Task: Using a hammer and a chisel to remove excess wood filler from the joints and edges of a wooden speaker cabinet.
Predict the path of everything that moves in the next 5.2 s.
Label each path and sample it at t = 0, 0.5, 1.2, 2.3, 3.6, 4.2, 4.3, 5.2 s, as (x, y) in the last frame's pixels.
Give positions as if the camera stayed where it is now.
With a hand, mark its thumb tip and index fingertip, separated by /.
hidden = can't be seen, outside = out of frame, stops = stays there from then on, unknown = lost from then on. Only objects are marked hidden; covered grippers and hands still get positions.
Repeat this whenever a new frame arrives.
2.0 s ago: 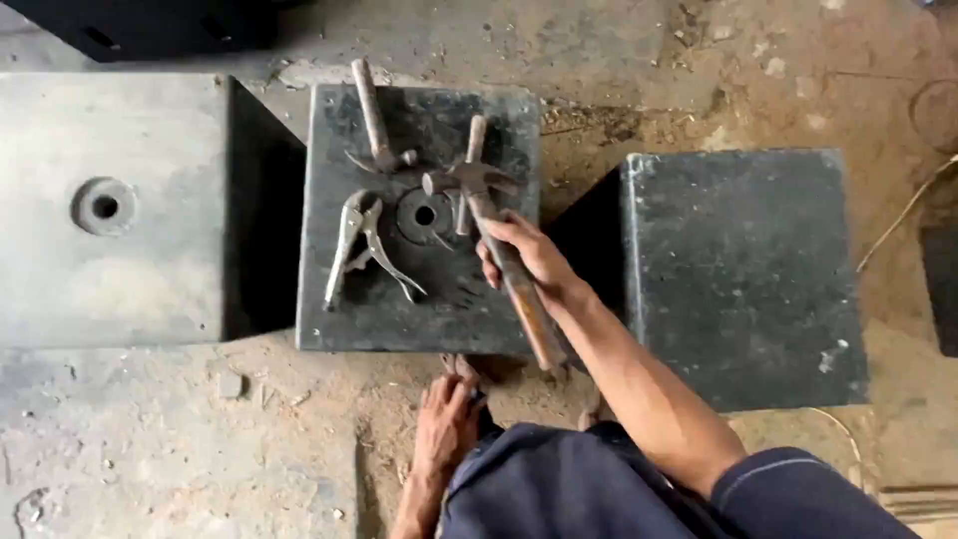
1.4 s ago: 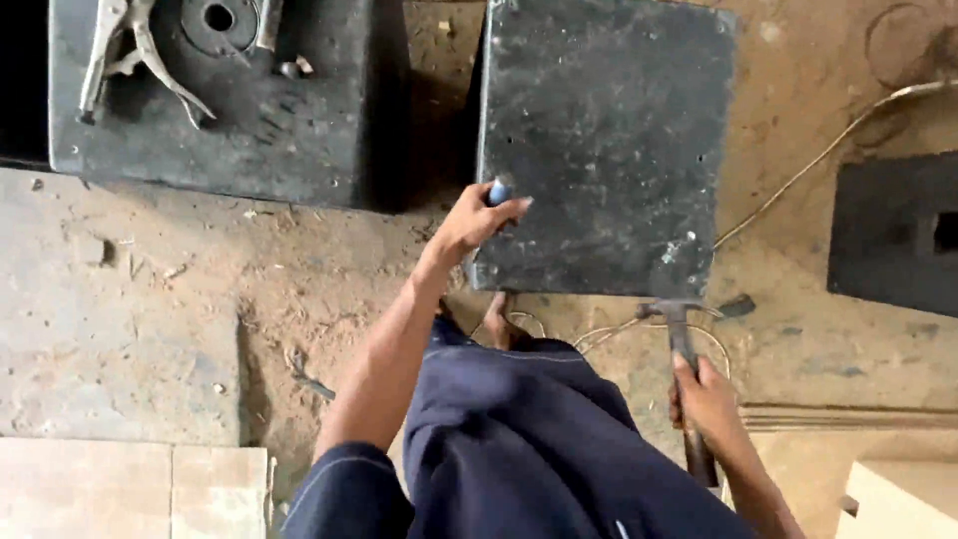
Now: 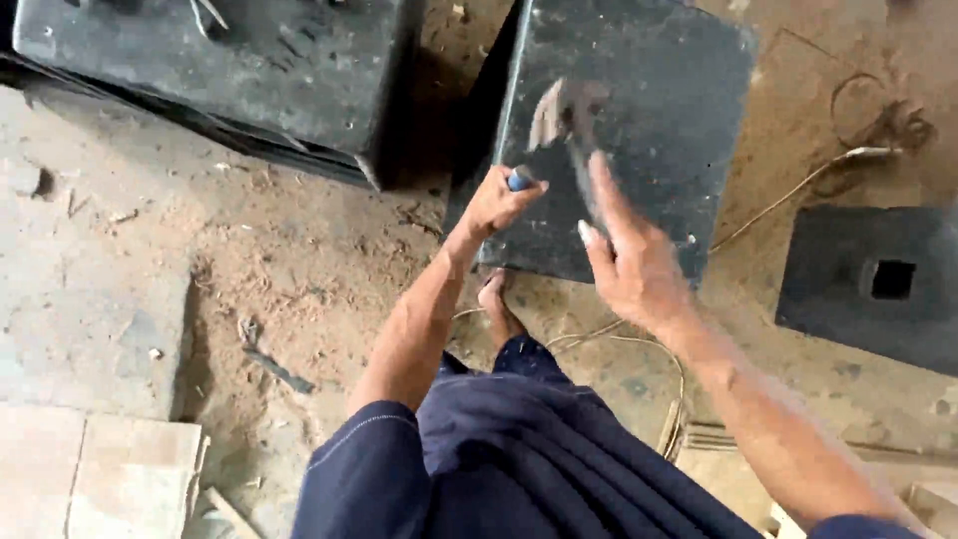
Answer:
claw hammer with long wooden handle: (596, 202) (596, 194) (599, 199) (600, 181) (595, 184) (600, 177) (603, 140) (592, 194)
blue-handled chisel: (516, 181) (519, 176) (519, 167) (521, 163) (511, 166) (511, 172) stops
left hand: (547, 192)/(532, 203) (543, 190)/(530, 202) (540, 175)/(526, 196) (551, 167)/(533, 189) (529, 178)/(521, 195) stops
right hand: (591, 234)/(590, 166) (601, 247)/(579, 180) (597, 211)/(576, 151) (601, 209)/(573, 161) (597, 201)/(572, 162) (599, 195)/(575, 160) (603, 160)/(588, 114) (587, 211)/(564, 175)

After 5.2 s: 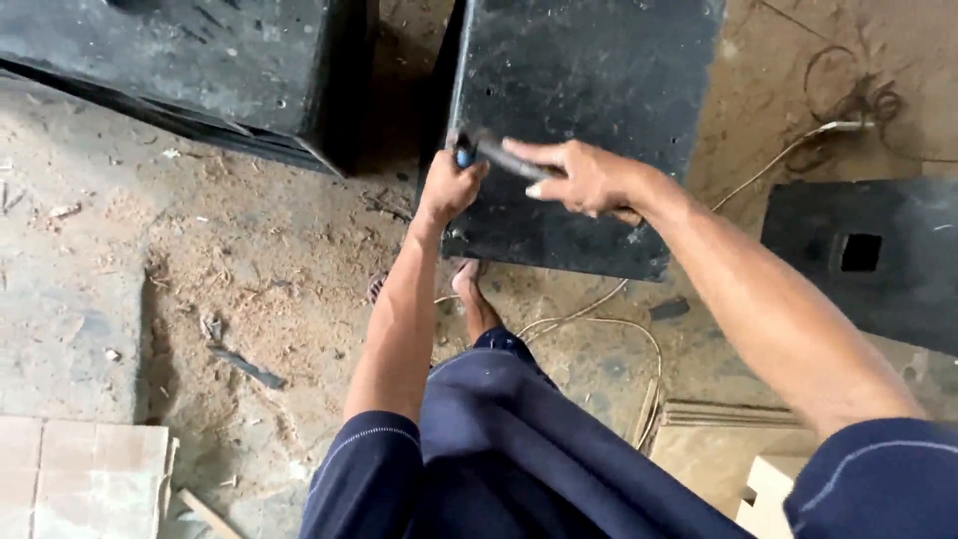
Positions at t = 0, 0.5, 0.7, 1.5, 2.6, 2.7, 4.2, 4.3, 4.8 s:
claw hammer with long wooden handle: (542, 174) (634, 293) (622, 348) (608, 212) (588, 204) (585, 206) (540, 198) (543, 181) (543, 173)
blue-handled chisel: (464, 157) (407, 285) (445, 256) (460, 337) (418, 172) (445, 156) (464, 168) (467, 155) (461, 145)
left hand: (485, 165)/(478, 177) (416, 303)/(410, 261) (455, 267)/(437, 225) (462, 343)/(457, 329) (455, 160)/(436, 190) (479, 147)/(452, 176) (481, 155)/(473, 134) (483, 155)/(473, 172) (478, 146)/(471, 164)
right hand: (536, 192)/(513, 153) (620, 299)/(641, 265) (610, 348)/(633, 320) (602, 230)/(600, 187) (579, 216)/(598, 190) (576, 216)/(594, 187) (536, 223)/(533, 150) (543, 205)/(535, 140) (533, 183)/(521, 131)

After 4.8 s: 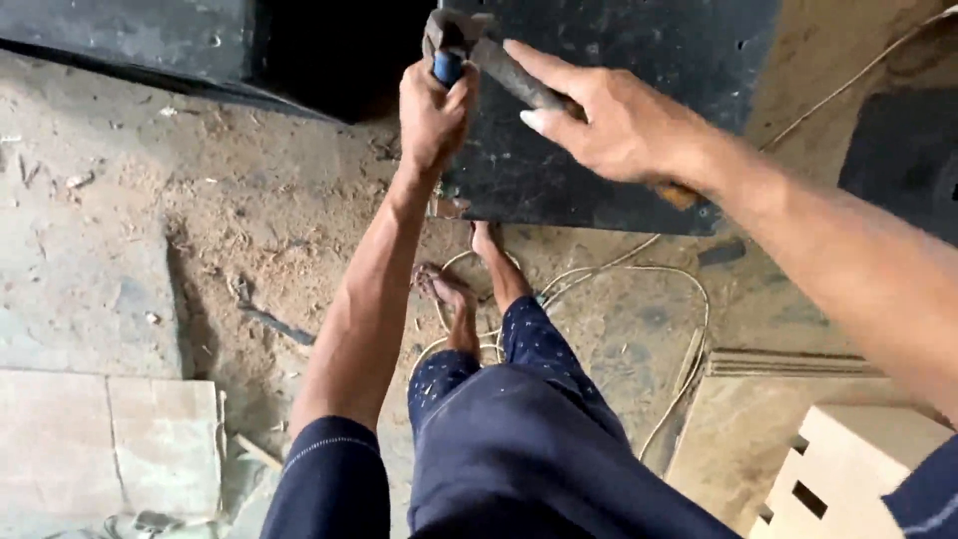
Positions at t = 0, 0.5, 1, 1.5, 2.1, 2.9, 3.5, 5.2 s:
claw hammer with long wooden handle: (546, 99) (538, 83) (571, 36) (577, 24) (590, 164) (581, 159) (585, 163) (661, 101)
blue-handled chisel: (446, 69) (443, 63) (443, 60) (447, 51) (384, 249) (445, 233) (472, 271) (436, 84)
left hand: (469, 68)/(461, 94) (467, 68)/(462, 88) (468, 58)/(456, 86) (465, 63)/(463, 84) (392, 240)/(393, 213) (443, 238)/(425, 178) (467, 262)/(472, 225) (463, 75)/(453, 98)
right hand: (532, 115)/(515, 39) (525, 98)/(504, 25) (529, 44)/outside (540, 34)/outside (582, 185)/(594, 133) (576, 183)/(584, 130) (580, 186)/(589, 135) (609, 87)/(650, 139)

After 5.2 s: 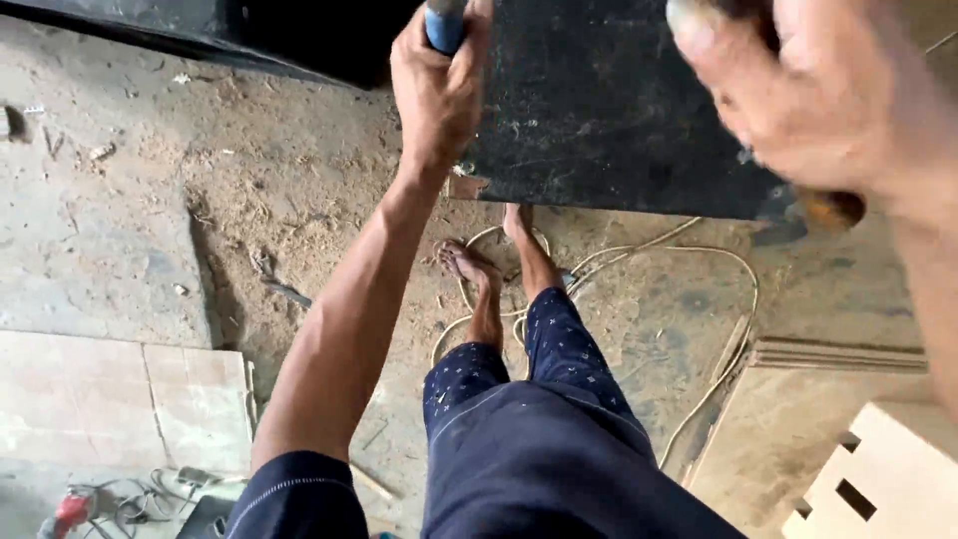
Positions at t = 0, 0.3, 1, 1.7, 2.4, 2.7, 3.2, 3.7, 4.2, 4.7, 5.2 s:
claw hammer with long wooden handle: (756, 37) (579, 33) (752, 79) (609, 92) (603, 97) (601, 96) (602, 95) (604, 98) (663, 21) (617, 13) (601, 54)
blue-handled chisel: (445, 28) (456, 26) outside (464, 268) (426, 161) (432, 33) (402, 40) (448, 47) (454, 31) (328, 44) (397, 53)
left hand: (479, 16)/(468, 48) (488, 20)/(467, 52) outside/(492, 23) (465, 255)/(462, 212) (468, 143)/(448, 180) (475, 4)/(459, 59) outside/(422, 60) (482, 17)/(469, 62) (482, 17)/(471, 48) (359, 10)/(366, 49) (429, 22)/(424, 54)
right hand: (679, 18)/(732, 95) (552, 55)/(540, 31) outside/(652, 27) (604, 120)/(621, 59) (595, 126)/(616, 65) (598, 129)/(621, 65) (590, 125)/(615, 64) (588, 125)/(605, 49) (599, 19)/(650, 38) (568, 27)/(608, 54) (572, 67)/outside

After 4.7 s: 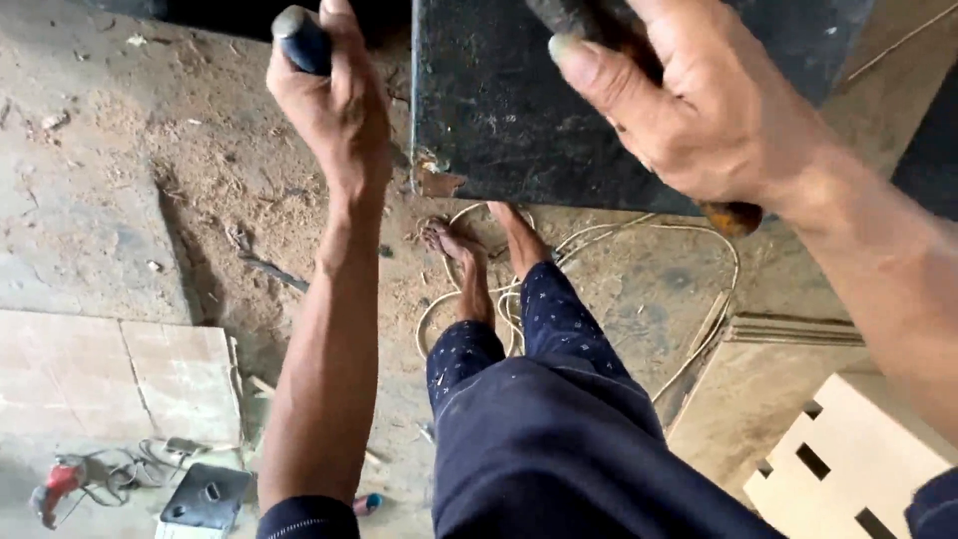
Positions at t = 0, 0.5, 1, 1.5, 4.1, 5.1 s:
claw hammer with long wooden handle: (614, 37) (595, 78) (692, 74) (557, 120) (539, 37) (713, 246)
blue-handled chisel: (304, 42) (380, 54) (428, 59) (420, 69) (404, 40) (453, 213)
left hand: (336, 6)/(346, 46) (413, 22)/(408, 53) (457, 38)/(454, 61) (438, 76)/(442, 103) (437, 35)/(433, 50) (451, 230)/(431, 162)
right hand: (561, 51)/(602, 78) (563, 92)/outside (616, 46)/(662, 65) (555, 160)/(513, 50) (514, 68)/outside (693, 257)/(711, 189)

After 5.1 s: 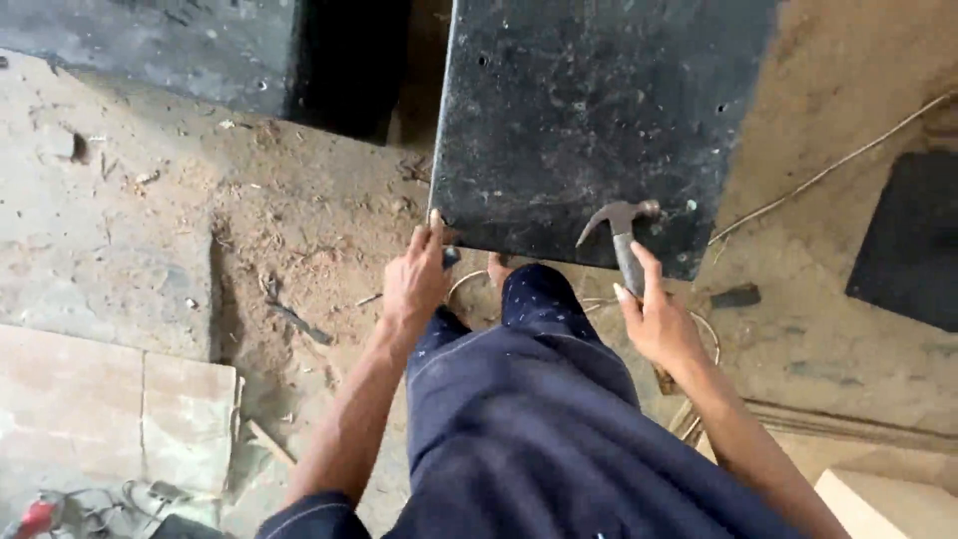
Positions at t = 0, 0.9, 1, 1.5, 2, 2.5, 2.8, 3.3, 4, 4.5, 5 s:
claw hammer with long wooden handle: (635, 284) (608, 388) hidden hidden hidden (694, 450) (742, 440) (756, 373) (842, 324) (864, 339) (890, 357)
blue-handled chisel: (449, 256) (337, 383) (290, 423) (358, 347) (319, 389) (398, 434) (516, 364) (486, 354) (577, 416) (604, 295) (631, 281)
left hand: (447, 269)/(436, 217) (343, 389)/(345, 390) (300, 432)/(304, 440) (365, 353)/(369, 339) (334, 391)/(332, 402) (412, 440)/(403, 445) (534, 374)/(512, 366) (502, 363)/(483, 364) (593, 425)/(586, 423) (573, 266)/(589, 245) (627, 245)/(628, 253)
right hand: (620, 291)/(632, 245) (597, 393)/(608, 379) (550, 344)/(569, 329) (455, 251)/(481, 252) (636, 478)/(640, 474) (687, 427)/(682, 445) (729, 437)/(728, 443) (751, 389)/(755, 390) (828, 333)/(838, 324) (899, 397)/(923, 379) (870, 367)/(908, 351)

